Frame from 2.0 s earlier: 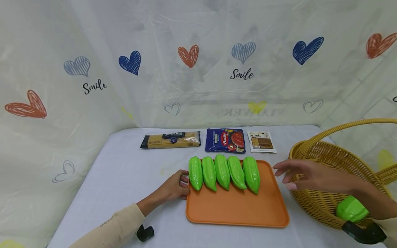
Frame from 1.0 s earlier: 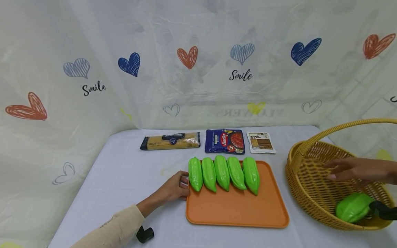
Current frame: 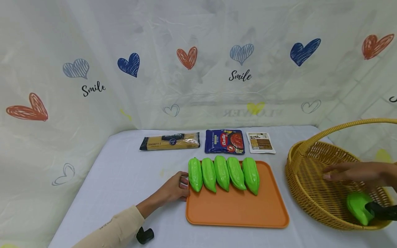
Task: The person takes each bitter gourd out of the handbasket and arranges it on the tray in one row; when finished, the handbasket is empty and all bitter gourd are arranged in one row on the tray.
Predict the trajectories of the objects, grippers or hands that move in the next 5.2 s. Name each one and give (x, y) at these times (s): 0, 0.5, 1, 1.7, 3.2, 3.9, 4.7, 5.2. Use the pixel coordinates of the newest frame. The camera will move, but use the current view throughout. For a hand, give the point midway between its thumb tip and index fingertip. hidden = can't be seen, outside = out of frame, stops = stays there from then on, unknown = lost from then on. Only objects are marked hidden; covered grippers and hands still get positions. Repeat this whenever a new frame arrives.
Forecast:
green bitter gourd: (360, 207) (313, 190) (313, 190) (313, 190) (311, 188) (314, 181) (320, 172) (326, 178)
right hand: (332, 173) (333, 169) (324, 170) (312, 171) (307, 175) (313, 164) (321, 153) (323, 157)

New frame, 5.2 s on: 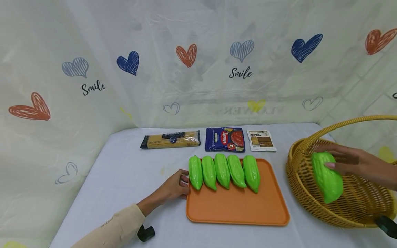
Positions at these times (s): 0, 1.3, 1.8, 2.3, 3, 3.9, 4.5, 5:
green bitter gourd: (327, 176) (318, 198) (298, 201) (281, 193) (271, 180) (268, 174) (265, 173) (265, 173)
right hand: (325, 155) (315, 177) (296, 179) (282, 175) (272, 167) (275, 164) (270, 162) (271, 161)

